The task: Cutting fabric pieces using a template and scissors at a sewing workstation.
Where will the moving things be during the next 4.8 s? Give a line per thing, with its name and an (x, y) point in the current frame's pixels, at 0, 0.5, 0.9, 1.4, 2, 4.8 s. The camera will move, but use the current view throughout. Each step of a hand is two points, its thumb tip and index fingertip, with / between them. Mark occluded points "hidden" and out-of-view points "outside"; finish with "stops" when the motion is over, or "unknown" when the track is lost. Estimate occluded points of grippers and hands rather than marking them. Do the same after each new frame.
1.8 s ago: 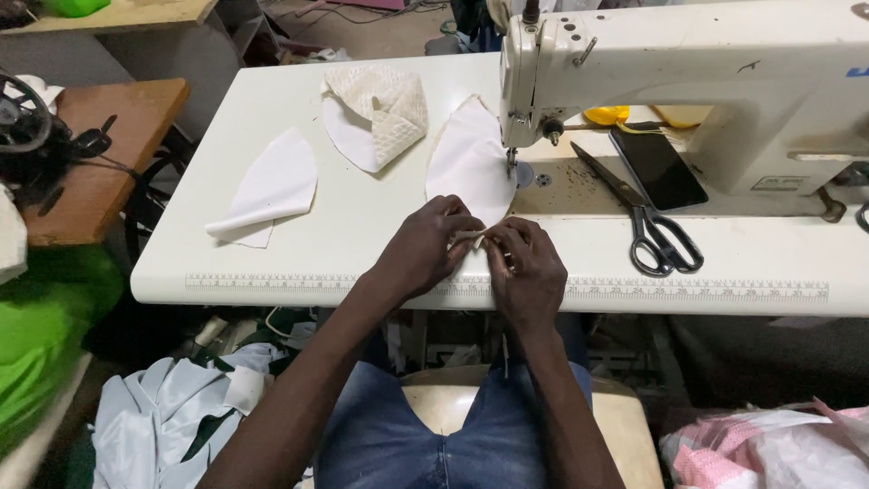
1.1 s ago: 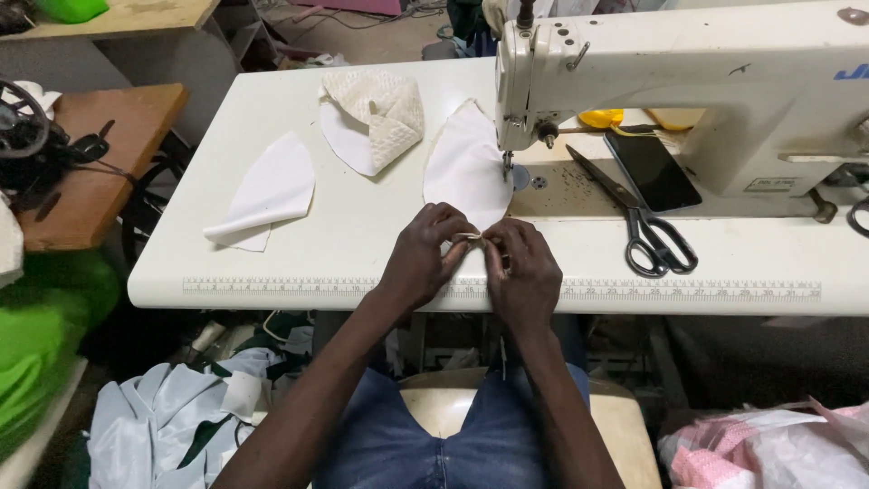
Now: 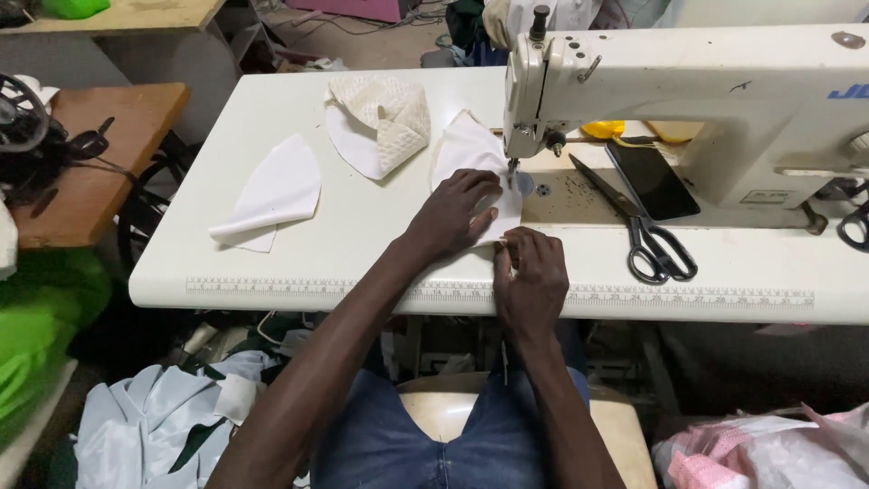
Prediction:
white-lined cream quilted leaf-shaped fabric piece: (478, 171) (471, 163) (466, 158) (462, 152) (461, 151) (436, 187)
left hand: (495, 211)/(501, 191) (494, 207)/(498, 180) (492, 206)/(492, 174) (487, 193)/(484, 162) (503, 209)/(500, 184) (487, 226)/(483, 221)
right hand: (509, 246)/(506, 242) (513, 231)/(514, 228) (508, 219)/(512, 217) (508, 214)/(504, 206) (544, 205)/(532, 194) unknown

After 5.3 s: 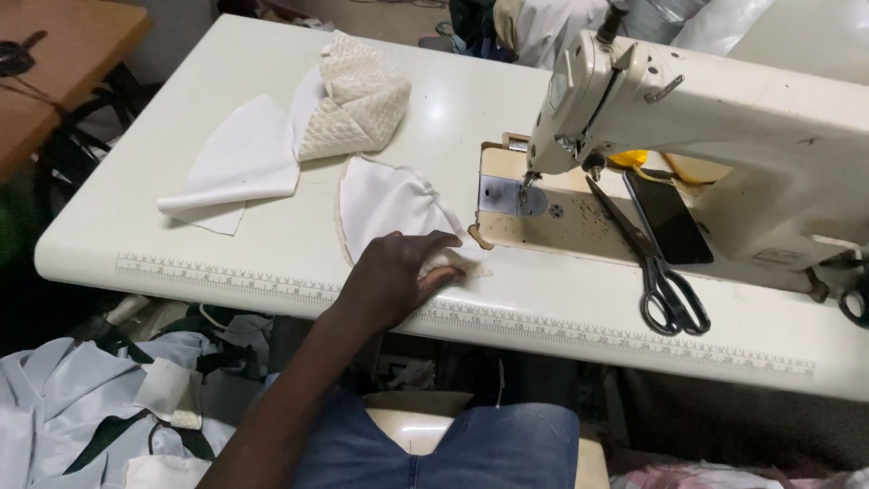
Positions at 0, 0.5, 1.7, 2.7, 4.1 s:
white-lined cream quilted leaf-shaped fabric piece: (396, 211) (389, 230) (379, 228) (376, 230) (426, 349)
large black tailor's scissors: (652, 265) (652, 265) (558, 337) (638, 303) (625, 271)
left hand: (462, 277)/(455, 244) (467, 291)/(455, 267) (434, 240)/(426, 218) (438, 257)/(423, 250) (472, 373)/(467, 342)

